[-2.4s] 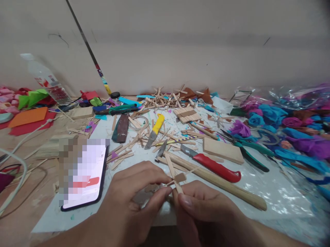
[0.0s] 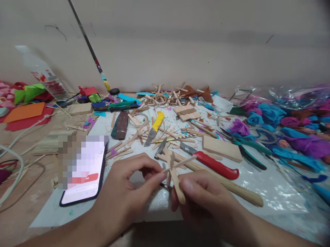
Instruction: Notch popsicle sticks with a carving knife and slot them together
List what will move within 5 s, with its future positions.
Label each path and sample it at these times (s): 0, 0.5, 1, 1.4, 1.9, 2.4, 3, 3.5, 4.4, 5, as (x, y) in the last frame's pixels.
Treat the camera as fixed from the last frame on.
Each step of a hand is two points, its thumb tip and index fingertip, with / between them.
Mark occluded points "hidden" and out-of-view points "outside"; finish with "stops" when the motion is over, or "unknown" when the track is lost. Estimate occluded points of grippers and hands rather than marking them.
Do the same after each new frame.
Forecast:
cross of slotted popsicle sticks: (172, 169) (170, 165) (171, 165) (172, 164) (174, 171) (177, 172) (177, 173) (174, 176) stops
left hand: (174, 175)/(173, 182) (181, 172)/(173, 176) (179, 170)/(172, 175) (177, 174)/(173, 177) (178, 180)/(180, 185) (180, 184)/(184, 188) (178, 183)/(181, 188) (178, 183)/(183, 190) (177, 181)/(181, 189) (175, 180)/(179, 189)
right hand: (185, 178)/(186, 214) (179, 185)/(177, 189) (190, 181)/(193, 190) (188, 177)/(188, 188) (195, 180)/(190, 186) (189, 174)/(193, 200) (189, 173)/(188, 193) (187, 178)/(186, 193) (185, 178)/(179, 191) (184, 178)/(185, 197)

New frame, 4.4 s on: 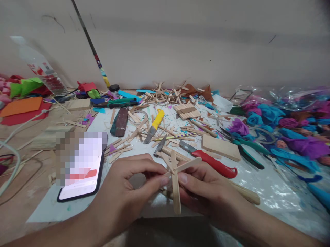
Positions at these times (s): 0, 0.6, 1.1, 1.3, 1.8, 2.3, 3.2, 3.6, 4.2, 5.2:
cross of slotted popsicle sticks: (174, 172) (175, 173) (177, 175) (179, 174) (182, 177) (180, 180) (180, 182) (179, 189) (178, 181) (176, 179)
left hand: (176, 179)/(180, 187) (174, 177)/(178, 186) (170, 178)/(179, 186) (172, 178)/(180, 186) (175, 182)/(181, 194) (173, 182)/(178, 195) (173, 186)/(181, 202) (174, 185)/(180, 208) (173, 181)/(177, 189) (175, 180)/(177, 185)
right hand: (184, 175)/(178, 188) (184, 176)/(184, 194) (188, 178)/(185, 184) (188, 177)/(185, 182) (186, 184)/(191, 206) (188, 183)/(185, 183) (188, 196)/(185, 189) unknown

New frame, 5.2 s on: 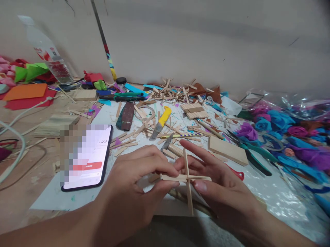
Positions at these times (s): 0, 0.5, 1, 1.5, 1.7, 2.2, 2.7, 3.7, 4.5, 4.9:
cross of slotted popsicle sticks: (188, 178) (186, 179) (185, 177) (180, 169) (182, 171) (184, 174) (181, 173) (185, 186) (184, 175) (182, 169)
left hand: (186, 179)/(190, 185) (184, 180)/(195, 186) (187, 179)/(194, 183) (181, 170)/(189, 172) (181, 172)/(190, 176) (184, 174)/(191, 183) (184, 175)/(190, 178) (191, 186)/(195, 191) (191, 188)/(195, 200) (183, 178)/(189, 197)
right hand: (207, 187)/(192, 146) (201, 187)/(195, 146) (201, 185)/(194, 146) (192, 184)/(190, 142) (192, 181)/(190, 143) (191, 183)/(186, 143) (189, 180)/(198, 138) (197, 189)/(194, 201) (192, 178)/(191, 188) (194, 171)/(191, 186)

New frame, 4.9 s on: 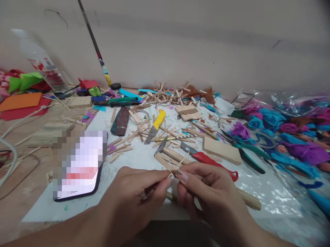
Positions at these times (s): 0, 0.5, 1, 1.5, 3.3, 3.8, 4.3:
cross of slotted popsicle sticks: (174, 172) (171, 172) (171, 174) (169, 163) (158, 152) (153, 154) (162, 159)
left hand: (175, 182)/(181, 200) (173, 183)/(175, 203) (174, 185)/(175, 206) (175, 171)/(175, 196) (159, 154)/(160, 163) (160, 152)/(161, 160) (169, 157)/(168, 167)
right hand: (184, 174)/(183, 189) (185, 169)/(189, 193) (183, 178)/(184, 189) (182, 171)/(183, 172) unknown

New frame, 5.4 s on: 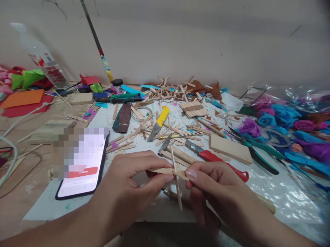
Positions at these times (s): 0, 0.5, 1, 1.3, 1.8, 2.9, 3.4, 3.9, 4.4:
cross of slotted popsicle sticks: (175, 172) (156, 145) (158, 149) (158, 148) (159, 151) (172, 178) (162, 166) (160, 152) (165, 155)
single notched popsicle stick: (191, 183) (191, 183) (191, 183) (191, 183) hidden hidden hidden (198, 172) (193, 185)
left hand: (179, 174)/(185, 183) (166, 152)/(165, 152) (167, 155)/(168, 154) (168, 154)/(169, 154) (172, 154)/(170, 155) (185, 178)/(186, 193) (170, 158)/(169, 176) (172, 152)/(171, 168) (181, 160)/(178, 164)
right hand: (191, 171)/(193, 195) (205, 153)/(207, 168) (203, 174)/(198, 179) (197, 170)/(189, 169) (191, 169)/(183, 170) (187, 192)/(191, 192) (195, 179)/(202, 186) (200, 169)/(194, 162) (190, 182)/(188, 185)

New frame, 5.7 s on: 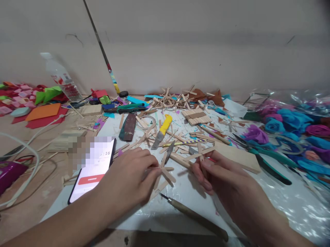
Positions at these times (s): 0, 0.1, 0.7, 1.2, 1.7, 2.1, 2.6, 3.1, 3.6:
cross of slotted popsicle sticks: (162, 169) (164, 170) (175, 174) (176, 178) (178, 183) (178, 185) (179, 188) (179, 187) (180, 185)
single notched popsicle stick: (200, 154) (198, 159) (210, 171) (210, 174) (204, 182) (207, 184) (209, 190) (209, 189) (211, 188)
left hand: (171, 170)/(169, 177) (171, 171)/(171, 179) (177, 177)/(188, 180) (180, 182)/(187, 182) (183, 186)/(187, 187) (182, 189)/(186, 190) (189, 198)/(190, 190) (191, 197)/(192, 190) (193, 198)/(189, 189)
right hand: (206, 160)/(209, 174) (202, 167)/(203, 172) (199, 178)/(199, 178) (195, 181)/(193, 179) (190, 198)/(195, 201) (191, 196)/(197, 206) (191, 199)/(203, 217) (192, 194)/(197, 213) (191, 190)/(201, 210)

